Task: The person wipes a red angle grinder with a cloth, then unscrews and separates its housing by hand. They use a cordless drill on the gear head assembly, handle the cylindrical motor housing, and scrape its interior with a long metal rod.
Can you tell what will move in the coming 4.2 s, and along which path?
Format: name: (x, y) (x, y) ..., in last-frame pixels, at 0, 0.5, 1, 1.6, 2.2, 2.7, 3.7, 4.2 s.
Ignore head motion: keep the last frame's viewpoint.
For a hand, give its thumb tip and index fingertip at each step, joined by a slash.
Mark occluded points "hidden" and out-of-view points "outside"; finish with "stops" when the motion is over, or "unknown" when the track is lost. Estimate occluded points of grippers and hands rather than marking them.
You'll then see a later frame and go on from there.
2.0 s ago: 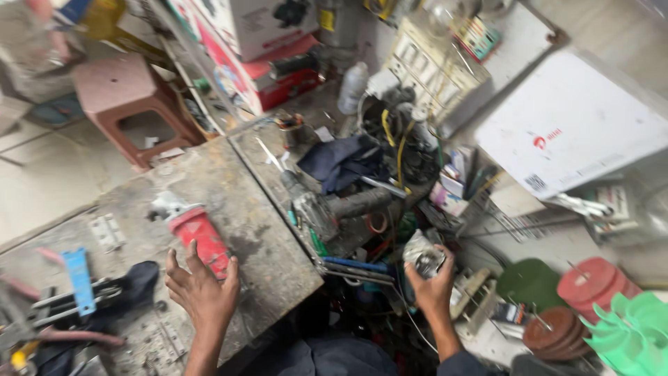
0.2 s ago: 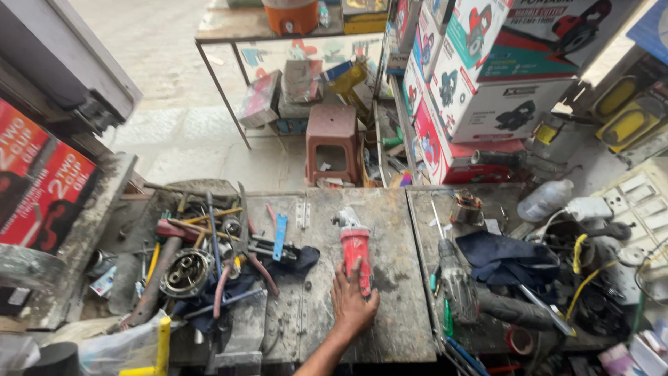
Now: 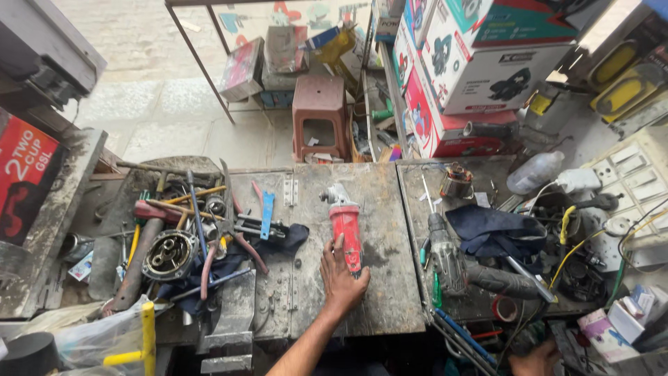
grey cordless drill: (449, 263) (449, 263) (449, 263) (488, 248) (452, 261) (438, 250) (398, 237) (405, 236)
left hand: (367, 270)/(340, 235) (368, 270)/(336, 239) (369, 269)/(335, 238) (370, 264)/(341, 241) (368, 265)/(350, 253) (368, 266)/(351, 254) (365, 270)/(354, 261) (367, 268)/(356, 263)
right hand: (498, 330)/(564, 314) (522, 328)/(545, 327) (476, 282)/(459, 235) (469, 275)/(475, 238) (471, 293)/(430, 248) (445, 276)/(413, 238) (420, 265)/(394, 240) (425, 264)/(399, 234)

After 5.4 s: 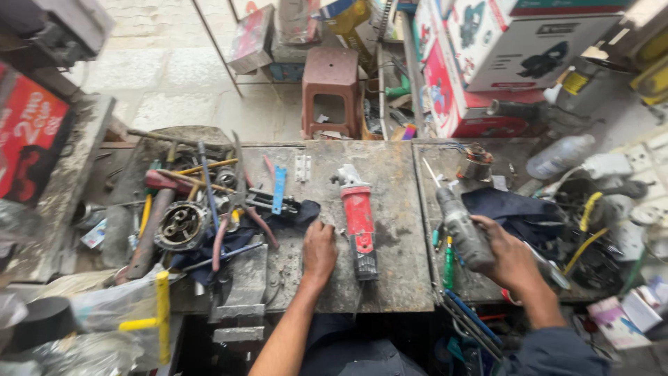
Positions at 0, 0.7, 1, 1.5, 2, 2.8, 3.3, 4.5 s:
grey cordless drill: (466, 235) (460, 220) (455, 223) stops
left hand: (332, 232)/(333, 228) (380, 251)/(353, 216) (380, 253)/(350, 214) (379, 249)/(349, 214) (381, 256)/(351, 224) stops
right hand: (474, 263)/(477, 214) (481, 235)/(464, 201) (474, 251)/(464, 210) (464, 266)/(472, 259) (472, 288)/(482, 286) (383, 248)/(387, 246) (379, 248)/(378, 241) (376, 247)/(377, 238)

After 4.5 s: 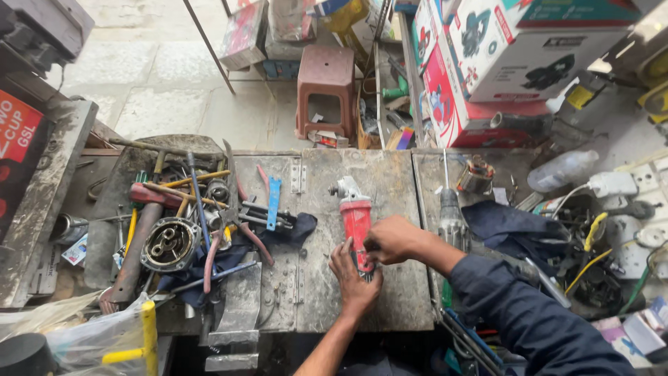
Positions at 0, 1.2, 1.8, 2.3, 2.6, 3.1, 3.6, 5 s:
left hand: (379, 267)/(349, 238) (381, 271)/(353, 238) (380, 272)/(350, 236) (378, 273)/(352, 240) (374, 275)/(354, 241) (379, 277)/(366, 241) (369, 262)/(371, 243) (360, 258)/(369, 245)
right hand: (373, 260)/(374, 251) (383, 281)/(385, 274) (381, 276)/(386, 272) (378, 276)/(387, 282) (375, 279)/(384, 285) (376, 273)/(380, 273) (370, 275)/(380, 286) (371, 271)/(373, 281)

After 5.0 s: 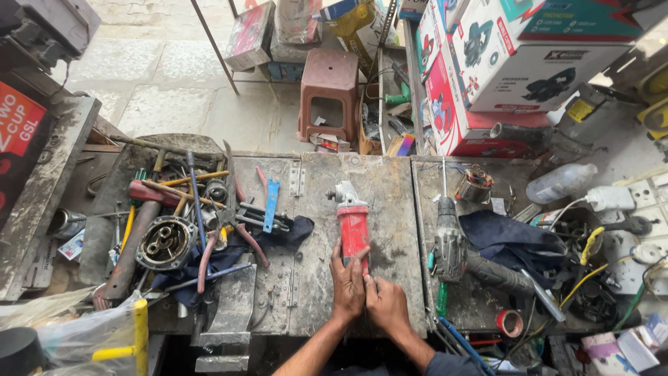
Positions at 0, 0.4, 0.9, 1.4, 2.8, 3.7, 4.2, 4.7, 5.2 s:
small blue screwdriver: hidden (378, 287) (373, 269) hidden (372, 269) (376, 278) (380, 288) (381, 290) (368, 290)
small red plastic grinder cover: hidden hidden hidden hidden (344, 259) (310, 261) stops
left hand: (356, 263)/(365, 250) (351, 260)/(355, 240) (362, 262)/(354, 238) (362, 262)/(351, 235) (349, 252)/(341, 261) (356, 263)/(355, 257) (354, 263)/(353, 261) (354, 266)/(350, 266) (348, 258)/(349, 256)
right hand: (366, 276)/(368, 286) (379, 280)/(380, 284) (367, 270)/(376, 281) (365, 268)/(374, 272) (373, 266)/(376, 270) (347, 293)/(372, 266) (354, 299)/(377, 274) (360, 296)/(376, 275) (363, 287)/(364, 273)

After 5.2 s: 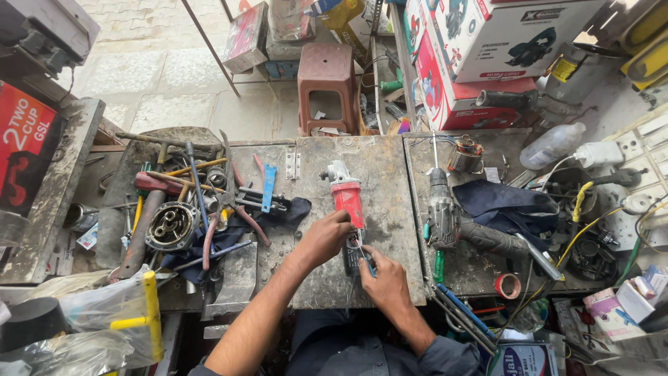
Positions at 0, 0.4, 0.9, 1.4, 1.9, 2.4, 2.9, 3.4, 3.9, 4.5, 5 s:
left hand: (346, 235)/(348, 232) (350, 236)/(352, 232) (354, 236)/(352, 234) (349, 237)/(354, 230) (354, 236)/(356, 232) (353, 231)/(349, 228) (352, 226)/(352, 223) (334, 216)/(338, 215) (324, 222)/(327, 223) (311, 225)/(311, 219) (324, 239)/(322, 233)

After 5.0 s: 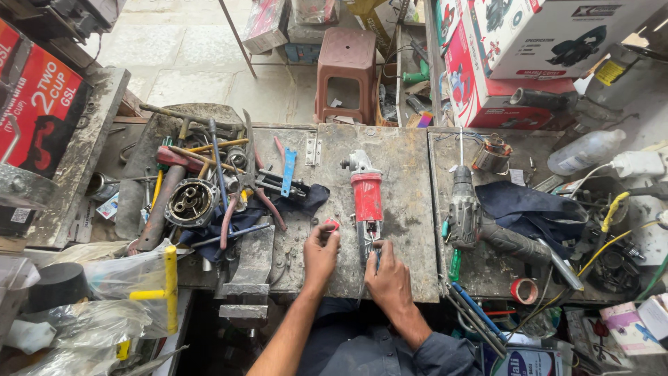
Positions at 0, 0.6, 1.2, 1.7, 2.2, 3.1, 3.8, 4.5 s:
red angle grinder: (367, 200) (370, 200) (394, 207) (378, 205) (376, 204) stops
grey cordless drill: (464, 217) (464, 217) (464, 217) (464, 217) (464, 217) (466, 217) (499, 206) (480, 236)
small blue screwdriver: (377, 256) hidden hidden hidden (418, 249) (395, 256) stops
left hand: (340, 228)/(338, 223) (360, 231)/(364, 221) (399, 237)/(398, 232) (395, 248)/(367, 233) (395, 247)/(363, 227) (394, 239)/(363, 226) (395, 232)/(362, 221) (396, 225)/(363, 221)
right hand: (375, 251)/(380, 240) (361, 244)/(387, 231) (405, 236)/(387, 235) (399, 247)/(388, 249) (409, 245)/(414, 236) (483, 241)/(479, 191) (483, 236)/(486, 209) (482, 270)/(478, 246)

